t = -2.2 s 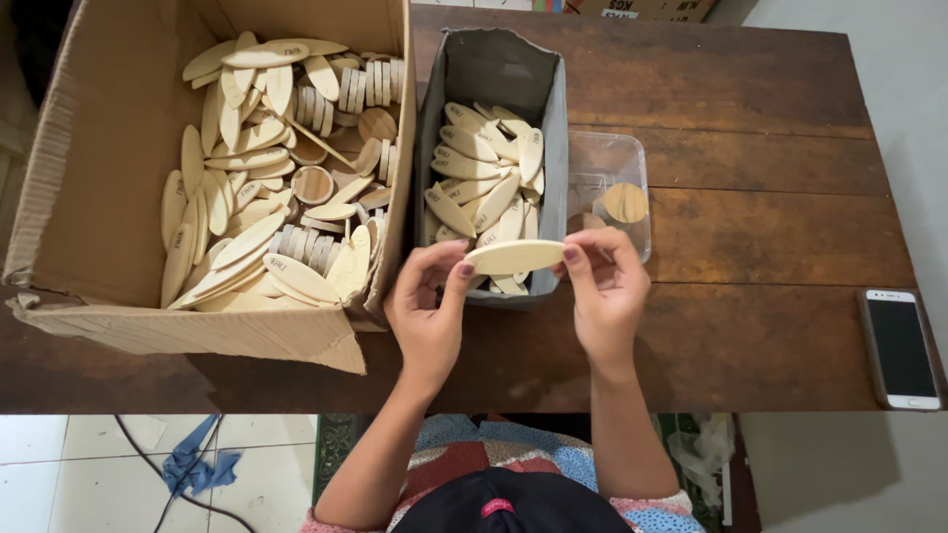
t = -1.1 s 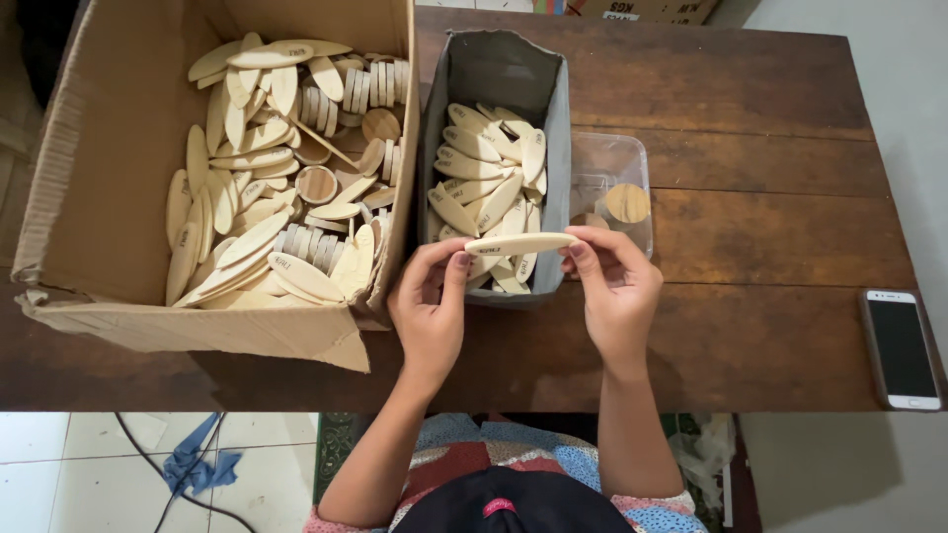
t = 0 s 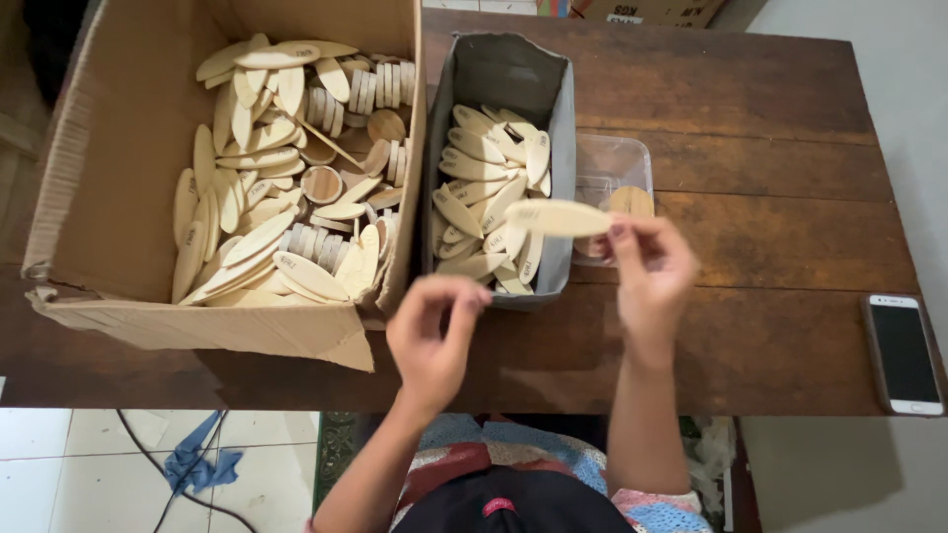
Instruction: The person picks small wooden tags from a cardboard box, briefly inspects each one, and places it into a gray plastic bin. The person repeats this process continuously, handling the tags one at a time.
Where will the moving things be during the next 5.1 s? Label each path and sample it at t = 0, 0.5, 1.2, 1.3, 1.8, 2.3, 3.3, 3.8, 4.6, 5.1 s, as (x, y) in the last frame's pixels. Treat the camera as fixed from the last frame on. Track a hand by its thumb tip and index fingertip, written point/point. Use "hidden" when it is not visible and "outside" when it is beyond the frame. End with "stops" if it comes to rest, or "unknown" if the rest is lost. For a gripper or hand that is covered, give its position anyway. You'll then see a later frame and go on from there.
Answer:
oval wooden tag: (560, 219) (486, 129) hidden hidden hidden hidden hidden hidden hidden hidden
oval wooden tag: hidden hidden hidden hidden (236, 126) (401, 153) (521, 241) (514, 248) stops
left hand: (480, 287)/(478, 289) (428, 368)/(431, 374) (273, 135)/(260, 153) (241, 183)/(232, 175) (222, 162)/(226, 167) (392, 202)/(366, 158) (493, 255)/(479, 218) (486, 264)/(472, 228) (480, 257)/(476, 235) (472, 256)/(475, 246)
right hand: (616, 222)/(612, 219) (492, 114)/(507, 124) (598, 228)/(614, 275) (634, 254)/(643, 295) (634, 290)/(635, 323) (578, 290)/(583, 321) (556, 254)/(571, 231) (552, 255)/(563, 240) (571, 248)/(571, 246) (577, 243)/(572, 245)

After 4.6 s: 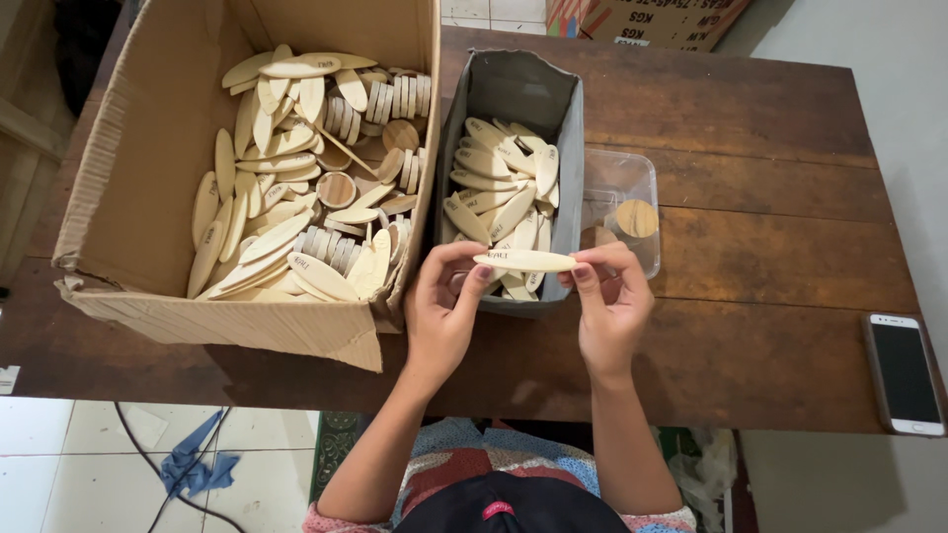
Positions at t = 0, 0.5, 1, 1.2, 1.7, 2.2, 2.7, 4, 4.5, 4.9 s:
left hand: (490, 267)/(486, 245) (482, 265)/(485, 256) (482, 261)/(472, 246) (484, 263)/(474, 247) (486, 264)/(481, 249) (486, 266)/(485, 255) (483, 263)/(482, 252) (291, 224)/(291, 218) (255, 201)/(251, 194) (245, 156)/(257, 162)
right hand: (578, 261)/(578, 259) (583, 256)/(578, 258) (572, 259)/(578, 247) (569, 261)/(578, 246) (577, 253)/(580, 246) (578, 255)/(575, 253) (576, 253)/(579, 248) (520, 156)/(517, 140) (517, 255)/(507, 250) (517, 254)/(508, 255)

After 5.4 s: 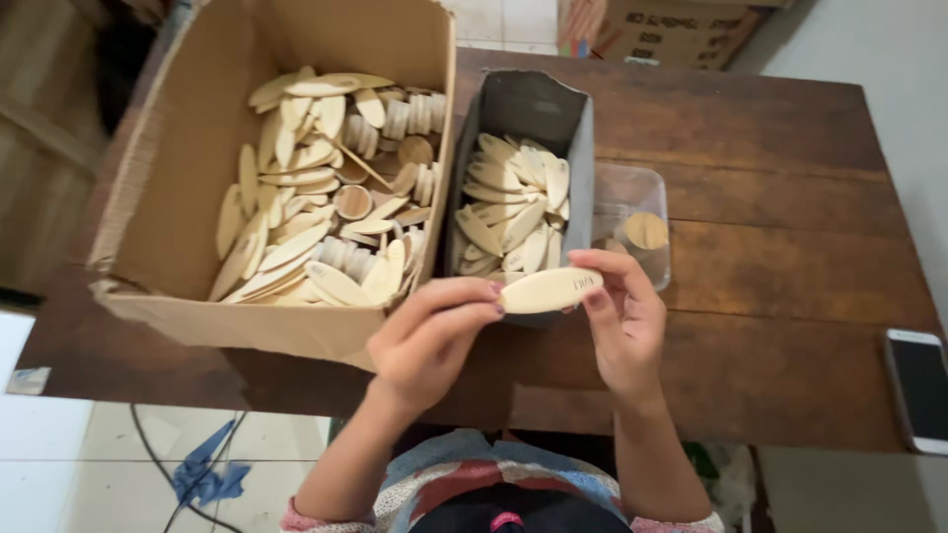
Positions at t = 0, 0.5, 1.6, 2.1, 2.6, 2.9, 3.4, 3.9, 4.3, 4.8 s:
oval wooden tag: (550, 290) (537, 262) (545, 264) (534, 261) (535, 261) (537, 260) (536, 263) (534, 259) (535, 269) (529, 266)
left hand: (498, 304)/(507, 311) (542, 324)/(548, 326) (540, 285)/(520, 251) (511, 271)/(504, 243) (512, 273)/(497, 242) (497, 265)/(496, 251) (492, 270)/(487, 252) (495, 269)/(486, 248) (491, 270)/(489, 265) (491, 270)/(487, 256)
right hand: (597, 286)/(577, 254) (567, 277)/(610, 220) (596, 258)/(612, 238) (550, 275)/(561, 249) (547, 275)/(561, 245) (559, 265)/(564, 251) (587, 260)/(581, 241) (563, 271)/(567, 249) (572, 267)/(564, 266) (583, 260)/(571, 252)

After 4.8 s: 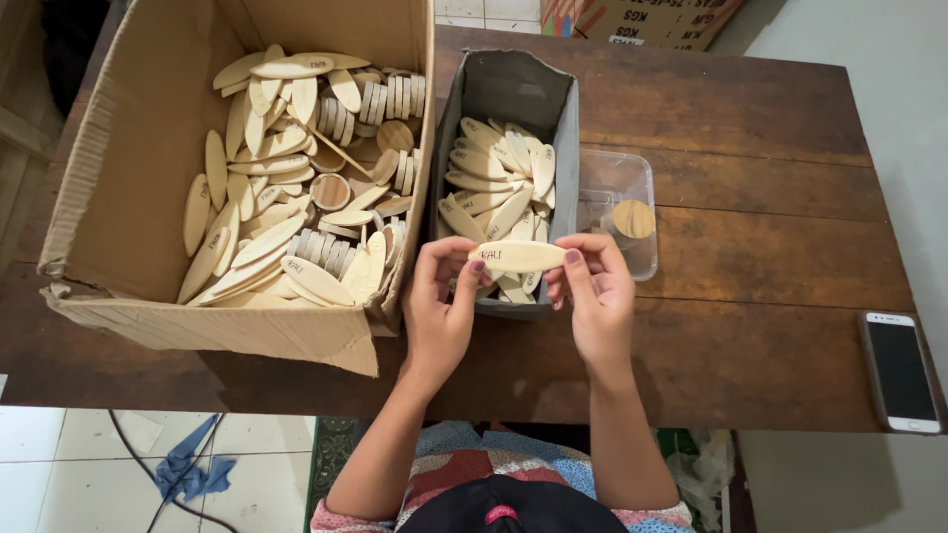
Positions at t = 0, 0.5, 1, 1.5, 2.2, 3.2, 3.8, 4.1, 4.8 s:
oval wooden tag: (518, 256) (528, 228) (507, 129) hidden hidden hidden hidden hidden hidden
oval wooden tag: hidden hidden hidden hidden hidden (532, 287) (525, 263) stops
left hand: (479, 261)/(474, 247) (474, 297)/(444, 250) (460, 355)/(454, 317) (286, 179)/(297, 160) (266, 211)/(271, 187) (547, 329)/(523, 334) (497, 277)/(480, 243) (486, 279)/(469, 248) (472, 273)/(477, 248)
right hand: (574, 249)/(561, 241) (556, 239)/(568, 225) (514, 128)/(526, 124) (534, 238)/(528, 226) (536, 299)/(527, 289) (548, 301)/(549, 274) (549, 271)/(556, 238) (542, 277)/(550, 246) (550, 271)/(554, 241)

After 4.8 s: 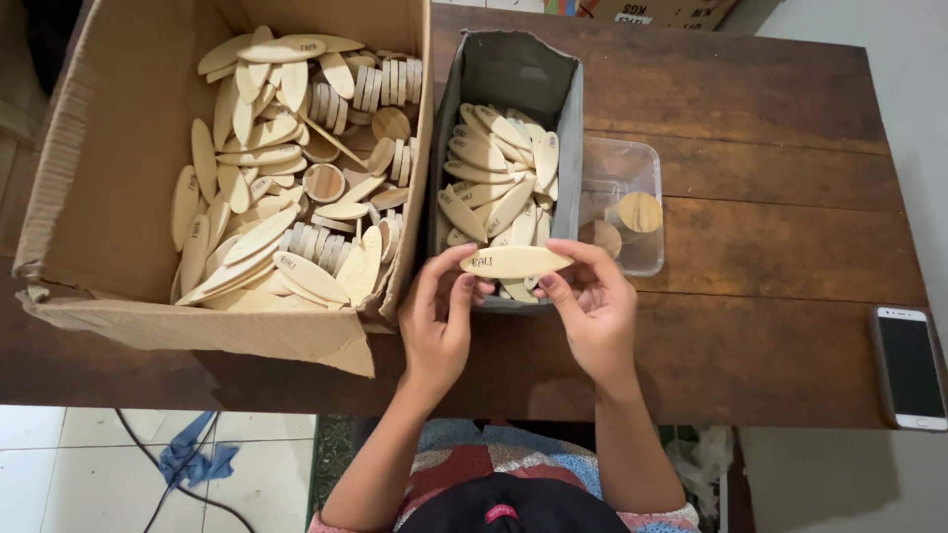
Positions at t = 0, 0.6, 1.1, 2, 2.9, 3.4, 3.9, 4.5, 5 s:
oval wooden tag: (515, 262) (515, 274) (515, 274) (509, 266) (516, 264) (545, 219) (507, 213) hidden hidden
oval wooden tag: (261, 235) (261, 235) (261, 235) (261, 235) (261, 235) (261, 235) (261, 235) (261, 235) (243, 249)
left hand: (465, 275)/(470, 248) (464, 275)/(468, 269) (462, 272)/(466, 270) (467, 271)/(466, 249) (468, 269)/(468, 249) (464, 340)/(459, 334) (337, 392)/(327, 395) (258, 202)/(273, 203) (272, 241)/(273, 202)
right hand: (547, 273)/(552, 241) (551, 276)/(545, 263) (553, 273)/(543, 267) (542, 276)/(539, 252) (563, 262)/(558, 254) (595, 222)/(589, 217) (494, 247)/(495, 251) (544, 303)/(543, 282) (567, 332)/(564, 323)

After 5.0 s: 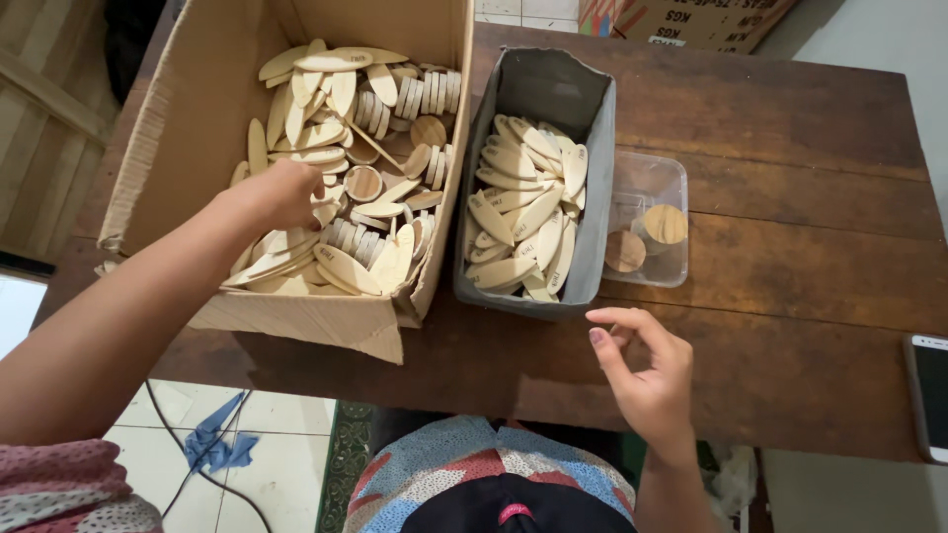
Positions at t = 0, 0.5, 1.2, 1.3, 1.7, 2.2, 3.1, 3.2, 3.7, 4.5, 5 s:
oval wooden tag: (292, 237) (367, 154) (580, 296) (583, 294) (584, 264) (568, 262) (553, 263) (555, 260) (562, 256) (557, 264) (563, 260)
left hand: (317, 232)/(319, 197) (351, 150)/(347, 163) (540, 319)/(546, 318) (542, 304)/(551, 308) (518, 266)/(518, 231) (521, 276)/(511, 248) (510, 268)/(501, 249) (510, 259)/(503, 248) (512, 256)/(505, 248) (509, 265)/(502, 256) (511, 265)/(505, 251)
right hand: (595, 330)/(592, 321) (585, 331)/(578, 326) (594, 298)/(602, 242) (592, 298)/(620, 233) (597, 280)/(637, 264) (590, 277)/(622, 260) (592, 276)/(598, 257) (596, 270)/(598, 259) (606, 260)/(600, 251) (612, 259)/(604, 250) (606, 262)/(595, 251)

